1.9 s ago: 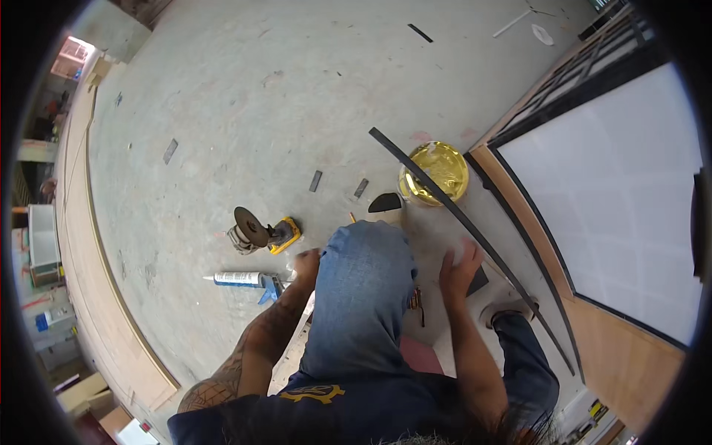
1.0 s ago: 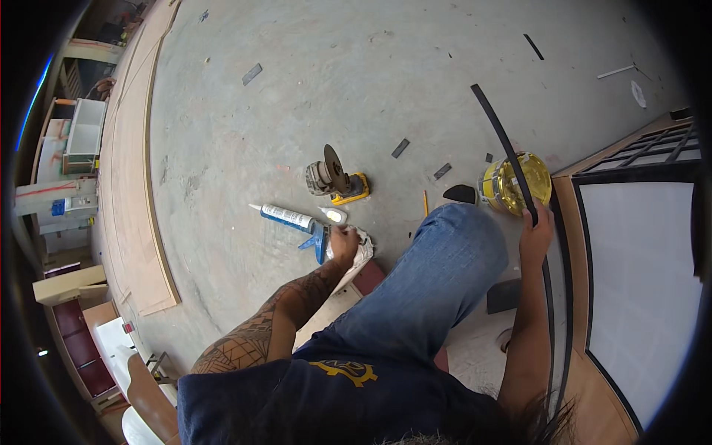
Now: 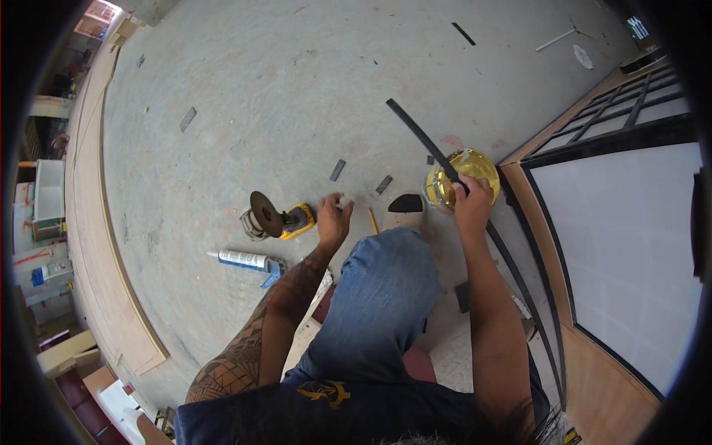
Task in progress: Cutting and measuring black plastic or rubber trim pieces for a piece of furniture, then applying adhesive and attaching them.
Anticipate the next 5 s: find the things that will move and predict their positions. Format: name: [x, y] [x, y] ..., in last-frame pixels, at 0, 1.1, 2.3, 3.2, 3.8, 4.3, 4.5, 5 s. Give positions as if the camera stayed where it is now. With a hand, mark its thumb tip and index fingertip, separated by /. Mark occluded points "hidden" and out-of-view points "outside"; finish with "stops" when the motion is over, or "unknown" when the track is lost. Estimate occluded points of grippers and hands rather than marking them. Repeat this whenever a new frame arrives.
long black trim strip: [492, 231] [495, 235] [491, 245] [496, 249] [505, 247] stops
small white glue bottle: [340, 201] [381, 153] stops
gold tin can: [463, 181] [463, 181] [463, 181] [475, 204] [473, 194] stops
left hand: [352, 205]/[341, 197] [383, 158]/[375, 147] [354, 223]/[351, 218] [446, 203]/[448, 174] [445, 192]/[441, 168] [420, 201]/[421, 189] [339, 238]/[338, 237] [293, 214]/[283, 209]
right hand: [458, 186]/[462, 174] [453, 188]/[458, 177] [444, 178]/[450, 167] [458, 202]/[463, 188] [470, 202]/[472, 188] [460, 190]/[466, 182] stops

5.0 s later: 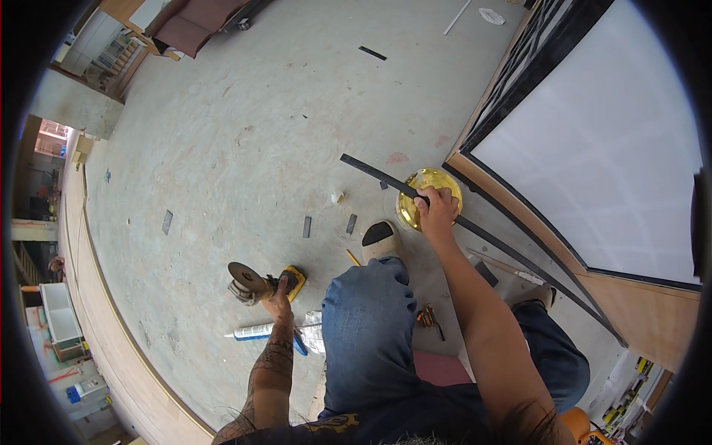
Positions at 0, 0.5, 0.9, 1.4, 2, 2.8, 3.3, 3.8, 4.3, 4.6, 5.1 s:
yellow cordless angle grinder: [267, 287] [307, 216] [358, 204] [360, 203] stops
left hand: [284, 278]/[274, 277] [326, 235]/[309, 224] [350, 234]/[342, 214] [349, 229]/[340, 210] [351, 228]/[341, 210] [352, 227]/[342, 209] [350, 229]/[335, 204] [349, 230]/[338, 211] [350, 228]/[337, 207] [351, 227]/[340, 209] [350, 227]/[335, 205]

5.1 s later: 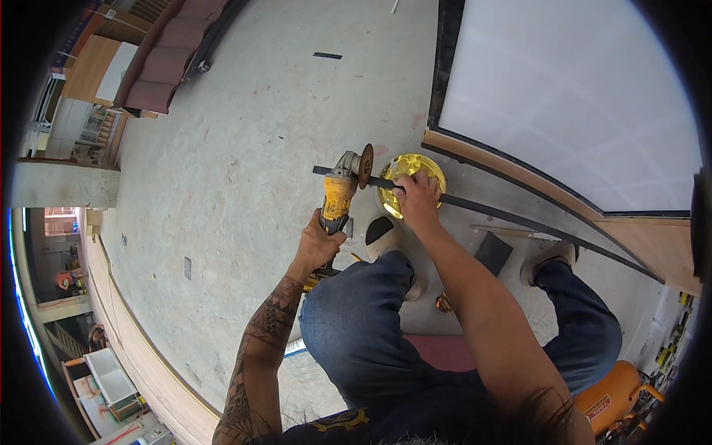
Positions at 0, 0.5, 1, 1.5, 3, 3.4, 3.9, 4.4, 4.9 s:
long black trim strip: [487, 210] [487, 211] [489, 210] [513, 215] [513, 208] stops
yellow cordless angle grinder: [336, 208] [336, 208] [337, 209] [310, 223] [279, 307] stops
yellow pencil: [357, 257] [357, 257] [357, 257] [357, 257] [357, 257] [357, 257] [357, 257] [355, 258] [299, 269]
orange and black tape measure: [444, 303] [444, 303] [444, 303] [444, 303] [443, 306] [447, 300] [512, 249] [528, 234] [509, 234]
left hand: [341, 234]/[324, 216] [341, 234]/[330, 220] [344, 235]/[326, 215] [335, 245]/[319, 234] [337, 295]/[329, 292] [349, 274]/[337, 269] [350, 274]/[340, 275] [366, 255]/[362, 261] [331, 228]/[335, 221]
right hand: [396, 192]/[396, 182] [397, 192]/[397, 182] [398, 192]/[399, 182] [398, 191]/[399, 181] [445, 310]/[445, 287] [449, 303]/[449, 295] [515, 242]/[514, 236] [523, 228]/[527, 213] [497, 206]/[508, 182]

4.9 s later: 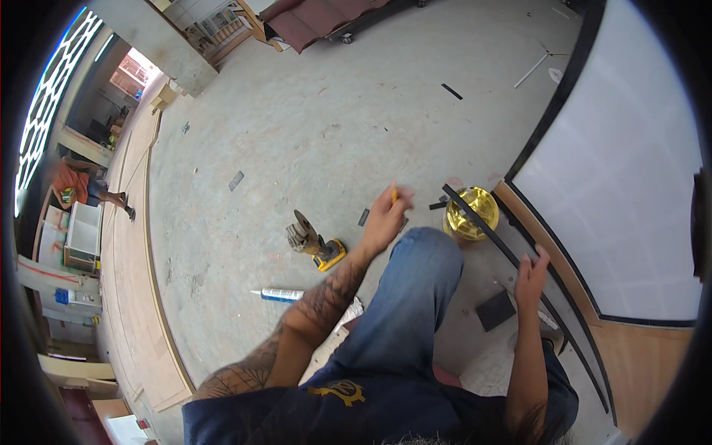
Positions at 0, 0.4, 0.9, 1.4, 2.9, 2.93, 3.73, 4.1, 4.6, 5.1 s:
long black trim strip: [534, 284] [534, 284] [534, 284] [534, 301] [528, 299] stops
yellow pencil: [394, 197] [538, 228] [462, 161] [456, 173] [503, 212] [504, 212] [494, 206] stops
orange and black tape measure: [532, 265] [542, 277] [538, 279] stops
left hand: [407, 203]/[410, 200] [519, 240]/[516, 233] [447, 171]/[441, 174] [439, 184]/[433, 185] [483, 202]/[484, 201] [484, 203]/[484, 202] [471, 210]/[472, 213] stops
right hand: [525, 259]/[541, 245] [517, 241]/[549, 211] [521, 269]/[526, 257] [522, 274]/[525, 268] stops

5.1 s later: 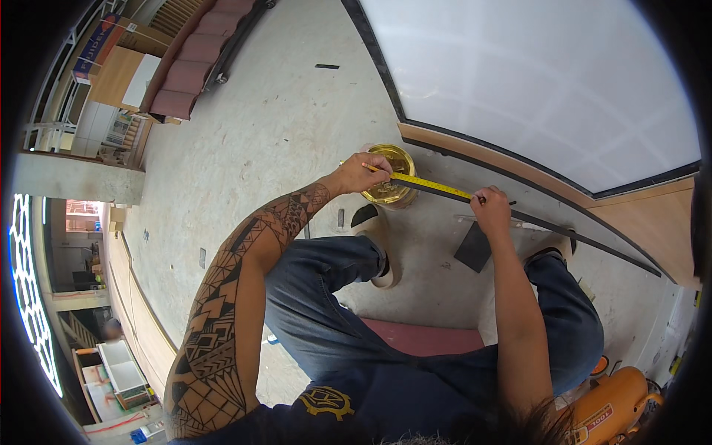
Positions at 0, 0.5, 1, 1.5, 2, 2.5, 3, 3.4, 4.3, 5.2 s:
long black trim strip: [516, 215] [516, 215] [516, 215] [516, 215] [516, 215] [516, 215] [516, 215] [516, 215] [498, 202] [482, 200]
yellow cordless angle grinder: hidden hidden hidden hidden [262, 277] [262, 277] [262, 277] [262, 277] [261, 275] [215, 209]
yellow pencil: [374, 169] [373, 168] [373, 166] [369, 159] [293, 126] hidden hidden hidden [340, 247] [340, 247]
orange and black tape measure: [482, 200] [482, 200] [480, 199] [480, 200] [466, 227] [452, 279] [457, 290] [467, 316] [445, 301] [445, 301]
left hand: [385, 177]/[388, 175] [386, 177]/[388, 176] [386, 175]/[388, 175] [384, 167]/[387, 171] [304, 119]/[315, 122] [328, 258]/[334, 259] [331, 279]/[334, 282] [331, 281]/[331, 285] [307, 279]/[287, 287] [304, 226]/[291, 220]

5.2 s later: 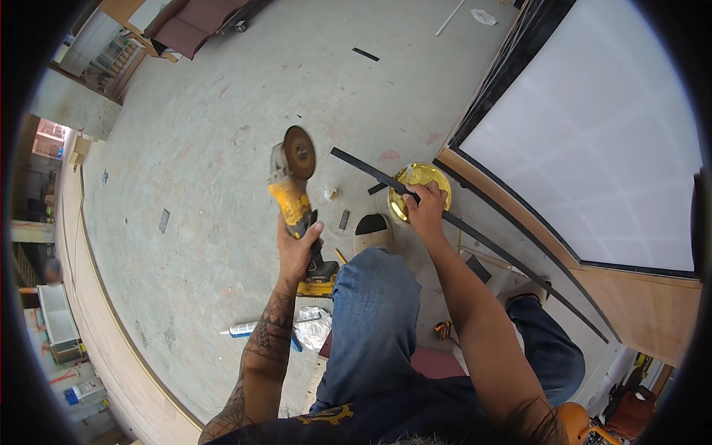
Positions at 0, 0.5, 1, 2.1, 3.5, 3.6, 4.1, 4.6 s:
yellow cordless angle grinder: [297, 214] [353, 190] [353, 186] [358, 186] [403, 184] stops
left hand: [320, 226]/[302, 214] [346, 222]/[338, 196] [343, 221]/[337, 195] [345, 219]/[338, 192] [340, 221]/[334, 200] stops

